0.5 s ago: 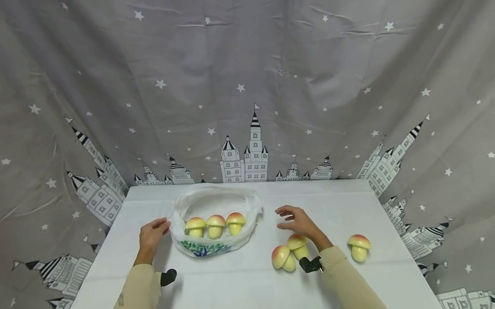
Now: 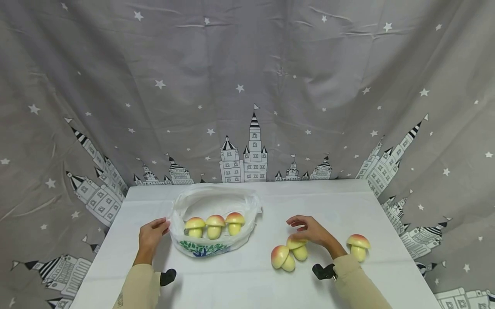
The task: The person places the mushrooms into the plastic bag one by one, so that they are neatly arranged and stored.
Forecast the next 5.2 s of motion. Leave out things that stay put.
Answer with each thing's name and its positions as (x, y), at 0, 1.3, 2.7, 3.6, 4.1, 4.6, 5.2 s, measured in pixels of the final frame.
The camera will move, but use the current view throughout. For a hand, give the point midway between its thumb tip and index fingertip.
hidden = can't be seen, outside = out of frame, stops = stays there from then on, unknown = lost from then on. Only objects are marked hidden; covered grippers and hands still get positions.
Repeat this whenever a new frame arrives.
yellow toy mushroom with red-tipped cap: (298, 247) (296, 240) (286, 220) (263, 205) (250, 201) (236, 202) (220, 203)
right hand: (280, 228) (283, 235) (275, 214) (254, 200) (240, 198) (227, 196) (212, 197)

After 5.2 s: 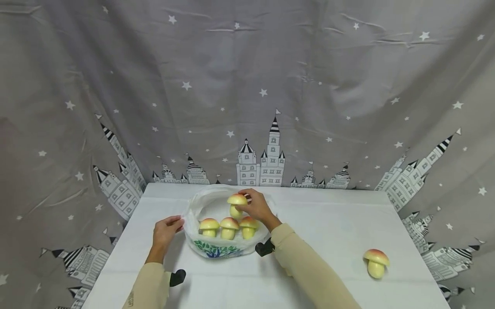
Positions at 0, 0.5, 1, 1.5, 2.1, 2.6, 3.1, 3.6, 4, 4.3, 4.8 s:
yellow toy mushroom with red-tipped cap: (237, 205) (227, 204) (219, 206) (215, 206) (211, 209) (211, 213) (215, 212) stops
right hand: (228, 199) (219, 199) (211, 200) (207, 201) (203, 204) (202, 208) (215, 207) (241, 210) (260, 216) (272, 228) (282, 251)

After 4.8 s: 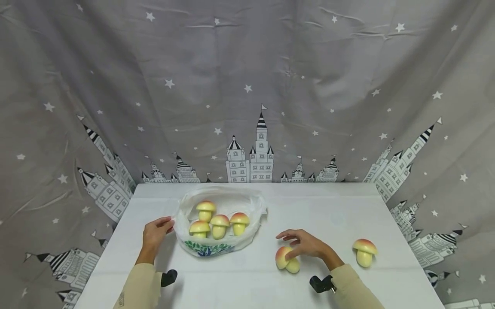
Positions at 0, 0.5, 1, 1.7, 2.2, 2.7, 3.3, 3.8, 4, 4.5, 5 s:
yellow toy mushroom with red-tipped cap: (287, 259) (287, 259) (285, 257) (278, 233) (265, 217) (252, 208) (237, 203) (230, 201) (228, 202) (224, 203) (221, 206)
right hand: (272, 246) (274, 256) (271, 254) (266, 227) (255, 211) (244, 201) (229, 196) (222, 195) (221, 195) (217, 198) (214, 202)

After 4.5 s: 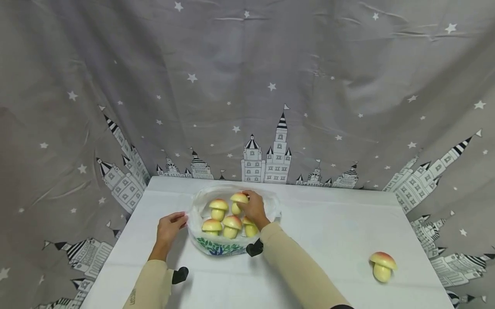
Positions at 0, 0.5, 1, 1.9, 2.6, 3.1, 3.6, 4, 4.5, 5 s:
right hand: (231, 197) (228, 200) (233, 200) (265, 204) (292, 210) (320, 221) (347, 228) (364, 234) (369, 250) (370, 253)

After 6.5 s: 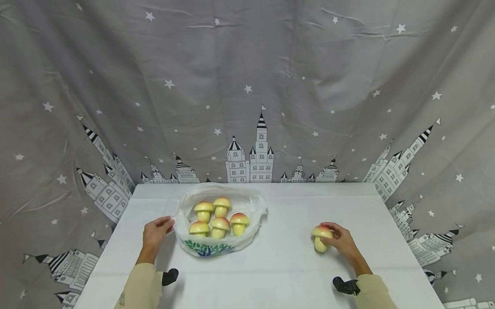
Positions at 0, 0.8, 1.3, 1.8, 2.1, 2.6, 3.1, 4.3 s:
yellow toy mushroom with red-tipped cap: (322, 238) (298, 219) (283, 209) (271, 202) (267, 201) (256, 198) (248, 198) (240, 201)
right hand: (311, 230) (288, 212) (274, 203) (263, 197) (258, 195) (248, 193) (239, 194) (232, 198)

